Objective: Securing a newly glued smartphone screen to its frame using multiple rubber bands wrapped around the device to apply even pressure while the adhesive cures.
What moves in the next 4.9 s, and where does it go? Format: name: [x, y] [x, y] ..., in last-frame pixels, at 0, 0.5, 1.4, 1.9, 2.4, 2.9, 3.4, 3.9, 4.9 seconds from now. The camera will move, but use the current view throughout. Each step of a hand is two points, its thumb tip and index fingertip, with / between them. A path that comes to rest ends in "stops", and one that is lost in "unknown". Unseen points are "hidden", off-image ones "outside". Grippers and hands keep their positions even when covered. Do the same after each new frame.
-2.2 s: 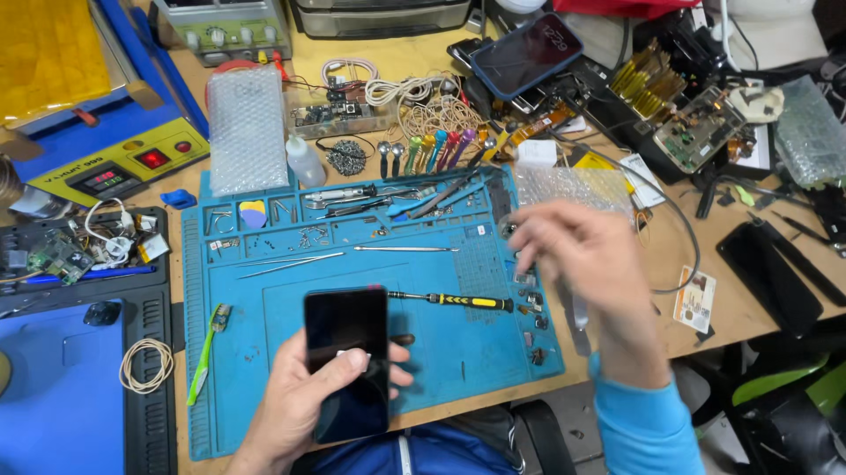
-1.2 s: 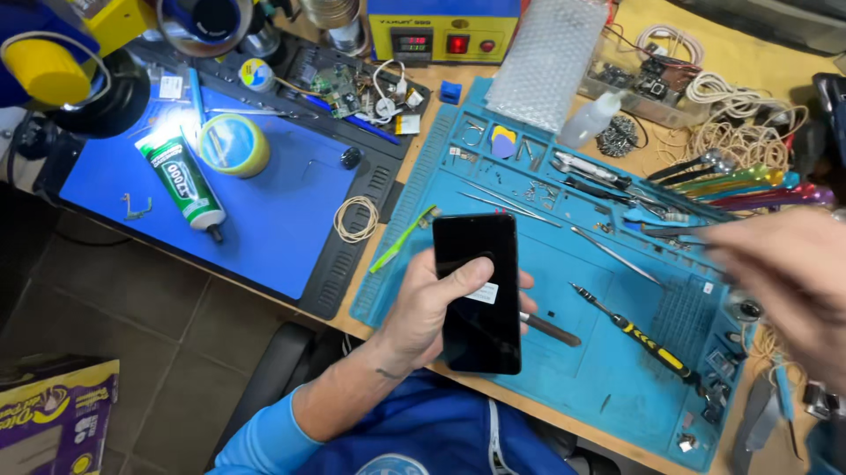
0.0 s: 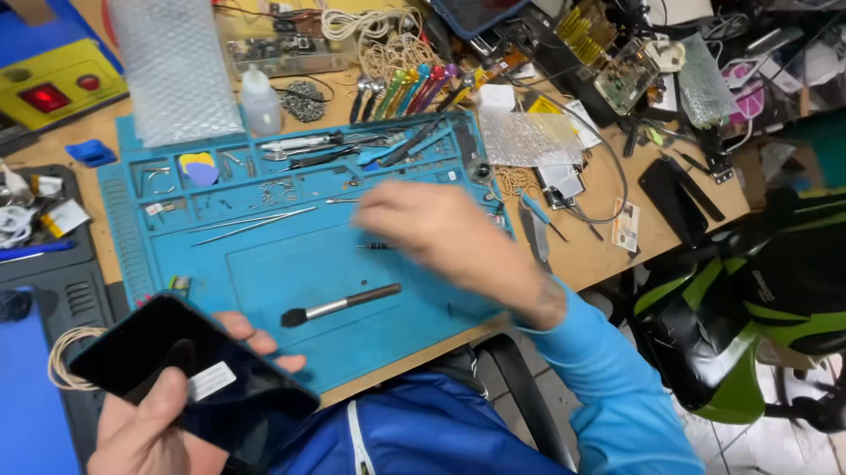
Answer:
blue smartphone with black screen and white sticker: [196, 383] [348, 316] [347, 347] [345, 342] [369, 301] [328, 287] [354, 338] [365, 367] [382, 363]
tan rubber band: hidden hidden [417, 271] [395, 313] [422, 283] [431, 263] [401, 348] [357, 292] [381, 279]
left hand: [176, 380]/[190, 315] [365, 319]/[379, 284] [380, 331]/[412, 336] [373, 327]/[403, 312] [368, 289]/[398, 248] [387, 262]/[396, 233] [405, 327]/[407, 319] [377, 319]/[414, 306] [400, 310]/[439, 320]
right hand: [386, 240]/[361, 231] [507, 200]/[510, 203] [454, 339]/[415, 158] [443, 326]/[418, 370] [443, 298]/[486, 188] [430, 316]/[475, 196] [453, 272]/[428, 258] [412, 304]/[400, 269] [439, 280]/[430, 264]

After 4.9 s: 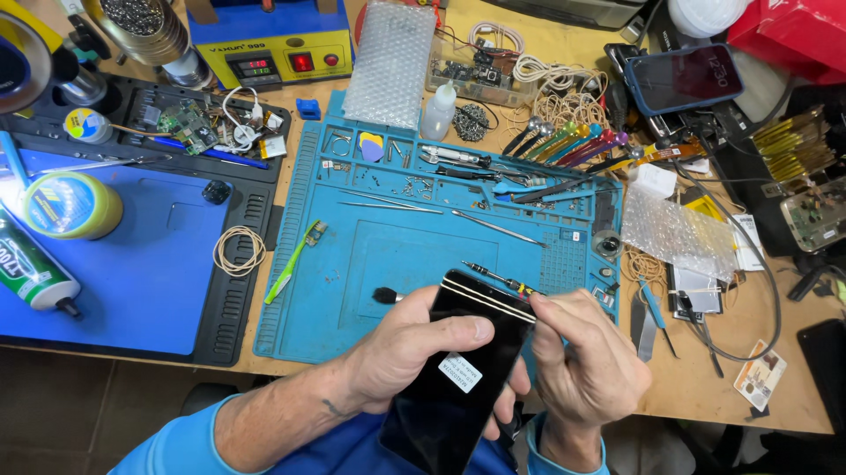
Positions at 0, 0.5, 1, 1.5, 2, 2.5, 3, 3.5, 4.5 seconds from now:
blue smartphone with black screen and white sticker: [457, 373] [447, 406] [446, 402] [451, 346] [453, 322] [445, 310] [450, 319] [470, 324] [472, 332]
tan rubber band: [489, 301] [522, 386] [519, 382] [512, 331] [531, 321] [543, 325] [541, 325] [539, 325] [437, 389]
left hand: [498, 335]/[523, 364] [510, 420]/[496, 446] [508, 422]/[494, 445] [478, 369]/[482, 350] [475, 333]/[493, 308] [505, 309]/[502, 305] [487, 323]/[505, 298] [486, 347]/[503, 320] [466, 357]/[476, 335]
right hand: [541, 327]/[537, 310] [511, 323]/[510, 358] [512, 318]/[507, 350] [550, 367]/[530, 311] [513, 338]/[514, 327] [508, 331]/[530, 334] [511, 337]/[524, 327] [523, 355]/[553, 326] [655, 288]/[646, 276]

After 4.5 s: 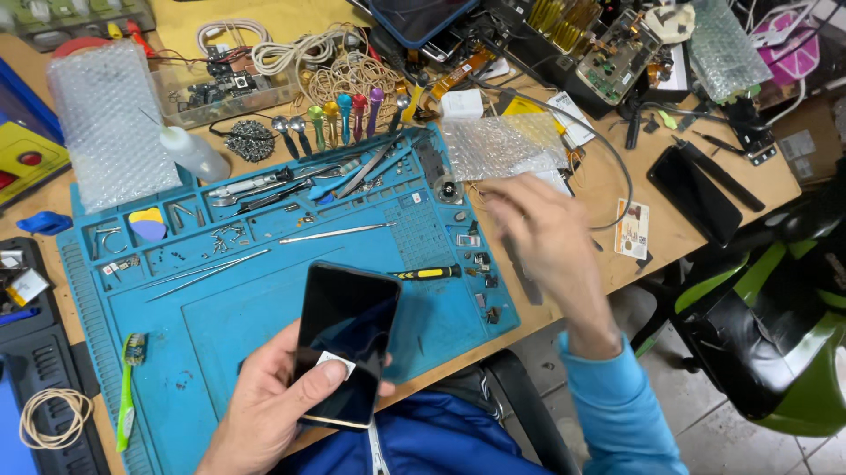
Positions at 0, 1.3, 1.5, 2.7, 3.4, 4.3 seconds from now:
blue smartphone with black screen and white sticker: [346, 344] [305, 340] [320, 348] [279, 354] [222, 339] [258, 287]
tan rubber band: [334, 422] [311, 419] [315, 432] hidden hidden [244, 335]
tan rubber band: hidden [499, 156] [432, 256] [354, 349] [233, 310] [257, 294]
left hand: [344, 376]/[358, 341] [314, 361]/[327, 305] [320, 383]/[346, 308] [284, 348]/[303, 292] [254, 365]/[231, 325] [212, 323]/[227, 298]
right hand: [492, 206]/[484, 197] [520, 147]/[513, 144] [460, 258]/[445, 227] [354, 425]/[451, 243] [265, 304]/[247, 267] [279, 262]/[280, 239]

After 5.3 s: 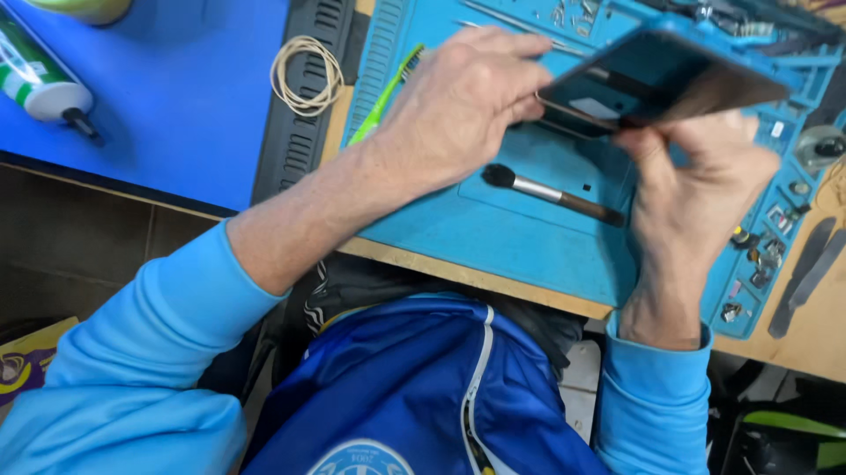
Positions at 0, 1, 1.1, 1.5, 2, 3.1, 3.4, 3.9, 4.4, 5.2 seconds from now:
blue smartphone with black screen and white sticker: [648, 79] [646, 84] [644, 86] [627, 81] [622, 69] [670, 264] [657, 268] [628, 304] [612, 337] [639, 202]
tan rubber band: [568, 131] [567, 124] [565, 125] [564, 129] [560, 130] [624, 336] [596, 335] [539, 357] [505, 359] [545, 158]
tan rubber band: [579, 116] [571, 116] [569, 117] [565, 117] [564, 119] [635, 317] [611, 319] [560, 349] [534, 362] [568, 313]
tan rubber band: hidden hidden hidden hidden hidden outside [799, 248] [779, 262] [798, 371] [735, 262]
left hand: [545, 114]/[558, 100] [546, 109]/[542, 108] [541, 115]/[538, 111] [545, 126]/[550, 109] [539, 125]/[549, 109] [713, 298]/[699, 298] [710, 269]/[685, 289] [687, 308]/[642, 360] [689, 361]/[641, 384] [710, 228]/[785, 194]
right hand: [622, 123]/[625, 139] [592, 134]/[603, 120] [590, 134]/[603, 133] [582, 126]/[598, 124] [578, 131]/[587, 135] outside [818, 298]/[829, 262] [796, 281]/[833, 204] outside [691, 297]/outside

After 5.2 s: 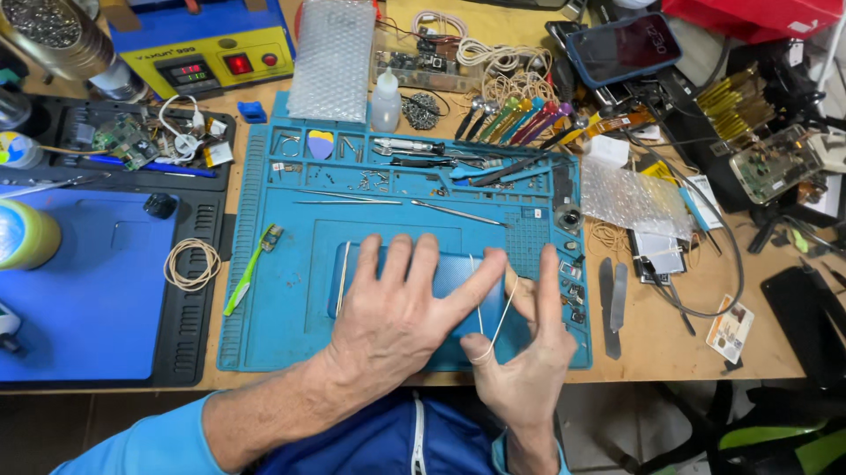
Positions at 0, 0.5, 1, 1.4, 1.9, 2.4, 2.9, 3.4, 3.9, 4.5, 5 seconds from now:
blue smartphone with black screen and white sticker: [416, 290] [421, 310] [418, 257] [391, 243] [395, 240] [404, 219] [432, 214] [422, 208] [421, 204] [420, 191] [400, 200]
tan rubber band: [342, 278] [388, 368] [378, 311] [371, 269] [362, 270] [379, 254] [401, 253] [395, 251] [404, 246] [390, 254] [385, 280]
tan rubber band: [387, 383] [398, 356] [383, 304] [372, 265] [364, 264] [386, 246] [402, 248] [399, 244] [405, 233] [398, 244] [388, 261]
tan rubber band: [492, 314] [437, 281] [379, 262] [385, 248] [386, 248] [410, 223] [402, 242] [404, 238] [408, 224] [408, 238] [396, 245]
left hand: [465, 296]/[499, 264] [438, 328]/[463, 309] [406, 287]/[419, 252] [355, 255]/[374, 230] [344, 245]/[360, 229] [363, 237]/[366, 228] [377, 239]/[359, 240] [383, 241]/[363, 243] [382, 240]/[357, 241] [363, 238]/[352, 226] [372, 234]/[373, 237]
right hand: [466, 347]/[556, 258] [512, 266]/[499, 254] [438, 257]/[434, 251] [406, 239]/[410, 236] [419, 241]/[428, 224] [458, 220]/[465, 210] [430, 233]/[446, 235] [420, 246]/[447, 244] [426, 230]/[445, 226] [428, 238]/[461, 252] [435, 250]/[456, 269]

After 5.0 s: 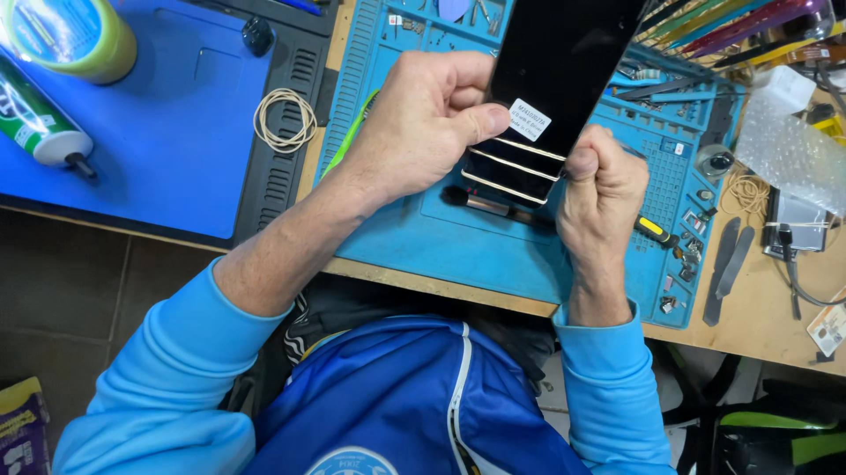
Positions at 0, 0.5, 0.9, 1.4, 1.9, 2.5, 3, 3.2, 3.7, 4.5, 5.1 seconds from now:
blue smartphone with black screen and white sticker: [553, 90] [524, 126] [607, 197] [627, 235] [583, 236] [539, 312] [610, 186] [577, 186] [515, 134] [545, 135] [563, 112]
tan rubber band: [504, 187] [508, 238] [587, 271] [575, 288] [531, 288] [454, 315] [490, 194] [507, 139] [501, 155] [493, 177] [495, 173]
tan rubber band: [513, 165] [513, 208] [594, 254] [590, 277] [546, 278] [480, 322] hidden hidden hidden [500, 172] [504, 164]
tan rubber band: [529, 148] [516, 187] [608, 242] [608, 273] [561, 273] [498, 323] hidden hidden hidden [504, 168] [519, 158]
tan rubber band: hidden hidden hidden [718, 230] [694, 234] [623, 294] [665, 245] [649, 232] [521, 139] [524, 153] [544, 142]
left hand: [505, 127]/[512, 129] [533, 159]/[556, 123] [625, 233]/[627, 225] [648, 259]/[651, 242] [611, 258]/[612, 247] [583, 321]/[586, 316] [622, 188]/[676, 159] [621, 210]/[660, 197] [514, 178]/[525, 130] [499, 153]/[462, 165] [504, 144]/[507, 136]
right hand: [583, 161]/[578, 193] [677, 236]/[648, 229] [705, 213]/[716, 224] [742, 230]/[740, 229] [734, 265]/[726, 219] [591, 374]/[615, 206] [647, 275]/[796, 212] [623, 251]/[750, 171] [566, 165]/[580, 118] [553, 146]/[552, 150] [581, 139]/[567, 154]

